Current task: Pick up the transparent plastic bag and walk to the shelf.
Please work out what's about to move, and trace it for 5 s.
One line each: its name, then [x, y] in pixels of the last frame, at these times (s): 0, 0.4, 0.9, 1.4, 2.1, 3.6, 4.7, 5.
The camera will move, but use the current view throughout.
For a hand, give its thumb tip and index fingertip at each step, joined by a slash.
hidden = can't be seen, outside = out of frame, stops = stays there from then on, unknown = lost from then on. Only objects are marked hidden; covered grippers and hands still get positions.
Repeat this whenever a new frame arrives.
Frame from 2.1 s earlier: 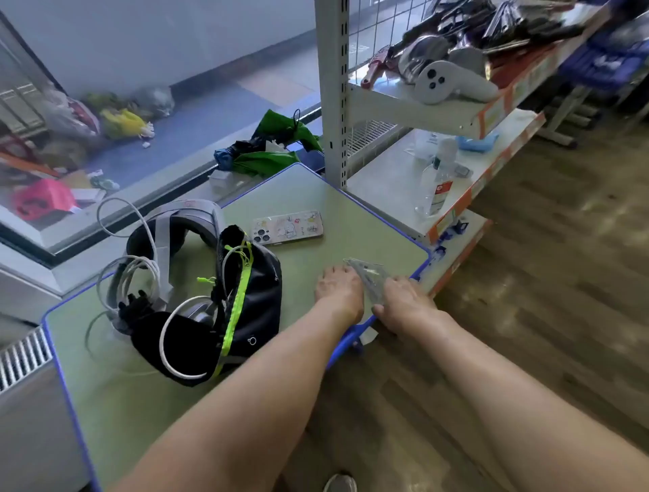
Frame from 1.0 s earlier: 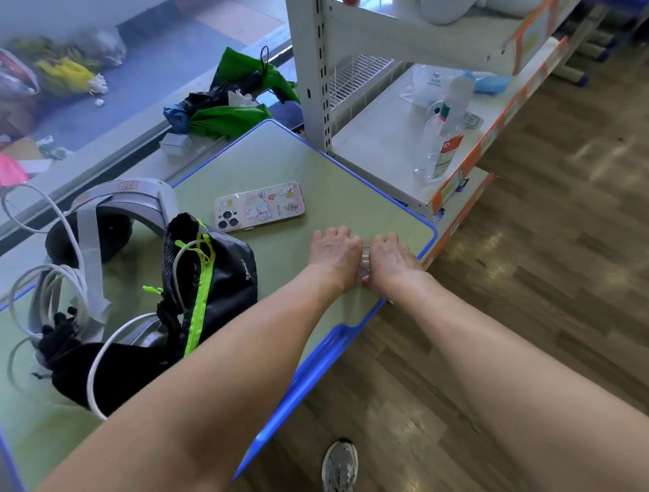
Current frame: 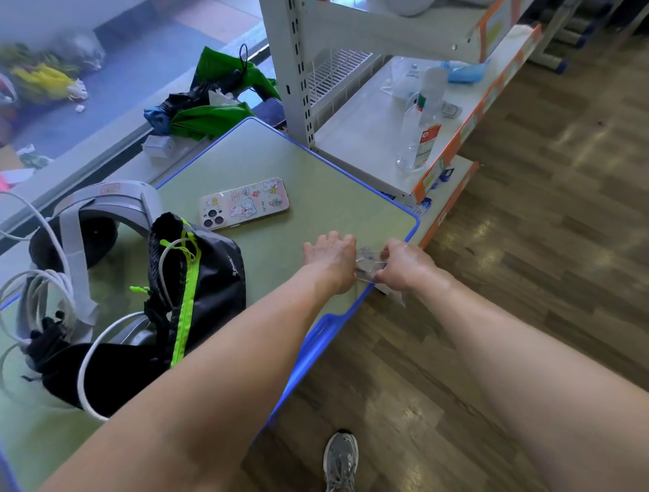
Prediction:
clear plastic bag with purple ruler set: [369, 266] [388, 281] [394, 291] [415, 289] outside hidden hidden hidden
left hand: [356, 269]/[348, 244] [371, 291]/[366, 264] [367, 276]/[371, 266] [382, 283]/[386, 273] outside unknown
right hand: [370, 276]/[382, 257] [393, 287]/[398, 281] [393, 293]/[400, 291] [434, 305]/[430, 289] outside unknown

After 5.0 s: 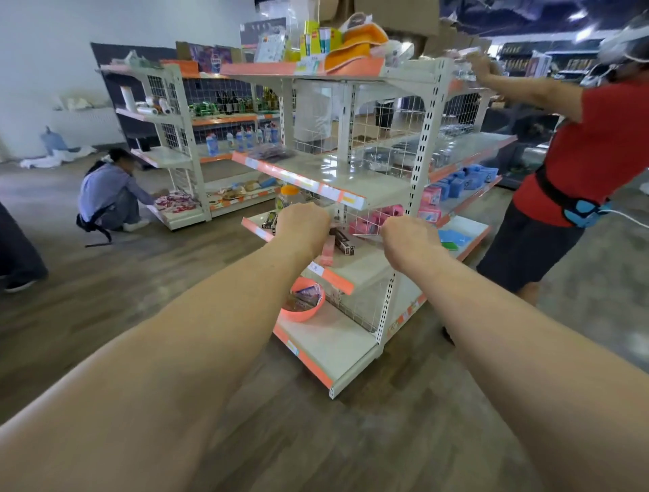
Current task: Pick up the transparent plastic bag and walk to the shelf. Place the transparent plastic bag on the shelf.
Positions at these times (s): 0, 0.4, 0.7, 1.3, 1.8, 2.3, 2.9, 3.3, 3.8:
clear plastic bag with purple ruler set: hidden hidden [314, 167] [317, 155] [331, 143] [340, 141] [336, 145] [331, 151] [333, 151]
left hand: [300, 223]/[312, 218] [291, 181]/[297, 182] [279, 160]/[289, 161] [287, 147]/[295, 148] [305, 137]/[312, 136] [315, 134]/[322, 135] [321, 146]/[329, 149] [322, 149]/[326, 150] [321, 152]/[325, 149]
right hand: [406, 237]/[393, 233] [358, 198]/[359, 196] [340, 182]/[339, 180] [342, 161]/[339, 163] [352, 149]/[350, 150] [363, 148]/[357, 150] [347, 147]/[347, 149] [338, 149]/[338, 151] [344, 151]/[351, 147]

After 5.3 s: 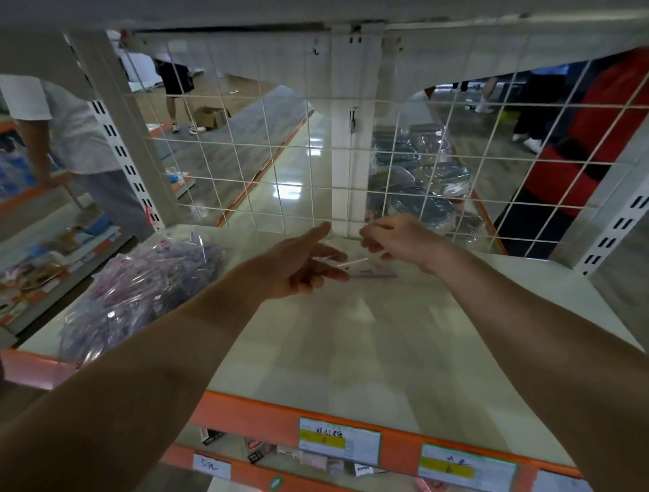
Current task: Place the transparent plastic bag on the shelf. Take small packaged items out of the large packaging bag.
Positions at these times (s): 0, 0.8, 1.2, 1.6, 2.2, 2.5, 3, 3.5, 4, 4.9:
clear plastic bag with purple ruler set: [353, 261] [360, 266] [357, 267] [356, 267] [360, 269] stops
small clear packet with pink print: hidden hidden hidden hidden hidden hidden hidden [153, 270] [160, 268] [349, 220]
left hand: [330, 225]/[344, 262] [329, 264]/[335, 261] [346, 266]/[338, 265] [338, 264]/[336, 253] [189, 246]/[203, 235] [124, 255]/[145, 241] [88, 284]/[100, 262] [141, 284]/[131, 270] [130, 278]/[135, 279] [313, 234]/[314, 240]
right hand: [365, 229]/[358, 238] [384, 259]/[382, 260] [368, 277]/[379, 270] [372, 264]/[377, 255] [244, 249]/[249, 246] [186, 269]/[184, 251] [158, 263]/[171, 259] [166, 269]/[174, 272] [187, 276]/[190, 275] [381, 227]/[380, 223]

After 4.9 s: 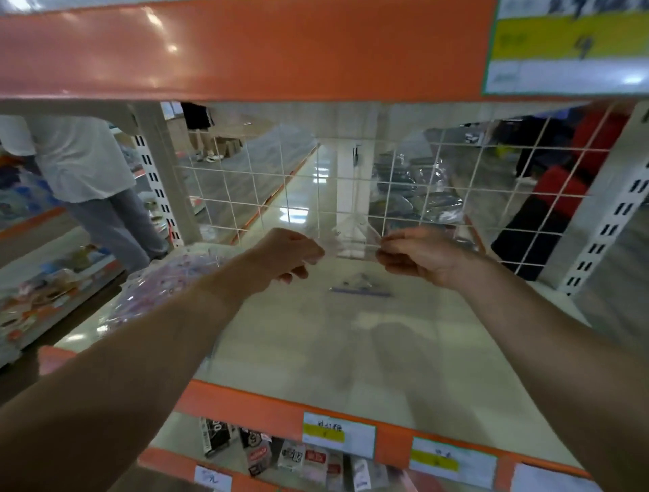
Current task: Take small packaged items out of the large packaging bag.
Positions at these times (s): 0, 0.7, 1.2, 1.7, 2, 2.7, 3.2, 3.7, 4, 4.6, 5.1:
small clear packet with pink print: [351, 239] [361, 253] [358, 268] [357, 276] [358, 277] [370, 250] [454, 238] [471, 262] [456, 255] [442, 279] [426, 289]
left hand: [319, 251]/[319, 256] [341, 250]/[322, 263] [339, 269]/[331, 266] [343, 278]/[332, 265] [343, 277]/[338, 268] [332, 260]/[352, 264] [432, 243]/[431, 256] [436, 269]/[444, 268] [433, 257]/[431, 255] [412, 267]/[401, 262] [388, 273]/[382, 266]
right hand: [379, 246]/[378, 243] [385, 262]/[382, 262] [380, 277]/[375, 270] [378, 290]/[382, 284] [371, 285]/[378, 281] [390, 245]/[387, 242] [472, 233]/[468, 236] [492, 277]/[486, 247] [467, 262]/[466, 243] [469, 279]/[458, 267] [447, 298]/[444, 284]

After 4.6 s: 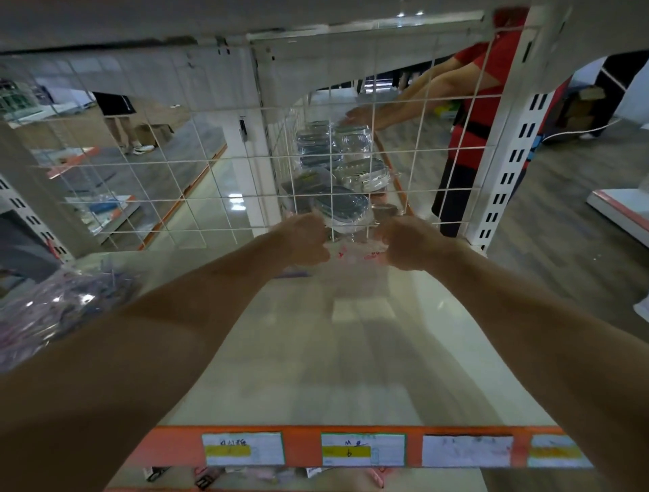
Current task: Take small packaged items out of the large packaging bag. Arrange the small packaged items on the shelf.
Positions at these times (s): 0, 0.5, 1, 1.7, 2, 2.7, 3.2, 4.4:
small clear packet with pink print: [357, 254] [344, 266] [334, 272] stops
small clear packet with pink print: hidden hidden hidden hidden hidden [23, 318] [26, 327] [33, 330]
left hand: [326, 245]/[318, 241] [303, 255]/[300, 249] [285, 258]/[281, 251] [8, 349]/[15, 325] outside outside/[19, 336] outside outside/[10, 308]
right hand: [385, 248]/[376, 237] [367, 272]/[366, 257] [334, 260]/[328, 248] [98, 351]/[96, 337] [10, 350]/[33, 341] [37, 314]/[56, 323] [46, 324]/[70, 322] [52, 328]/[80, 324]

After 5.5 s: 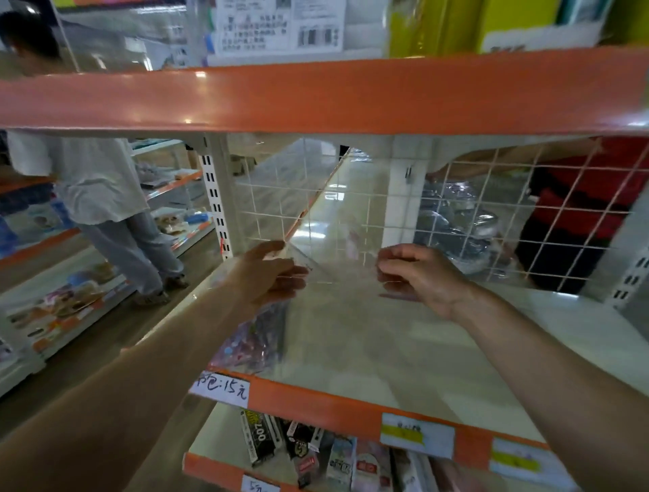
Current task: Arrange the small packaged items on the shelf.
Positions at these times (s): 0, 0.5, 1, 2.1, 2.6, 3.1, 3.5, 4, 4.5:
small clear packet with pink print: [340, 262] [443, 284] [470, 273] [479, 294] [471, 301] [480, 305] stops
small clear packet with faint print: hidden hidden hidden hidden hidden [479, 262] [479, 256] [461, 267] [433, 260]
left hand: [291, 261]/[292, 246] [428, 266]/[426, 281] [444, 267]/[446, 269] [446, 262]/[448, 268] [447, 277]/[443, 281] [455, 277]/[460, 273] [440, 265]/[450, 262] [452, 255]/[456, 254] [415, 251]/[418, 251]
right hand: [377, 268]/[374, 260] [465, 276]/[464, 270] [508, 282]/[494, 268] [520, 295]/[505, 281] [501, 311]/[491, 297] [493, 238]/[485, 262] [507, 271]/[501, 258] [462, 289]/[463, 281] [457, 263]/[446, 251]

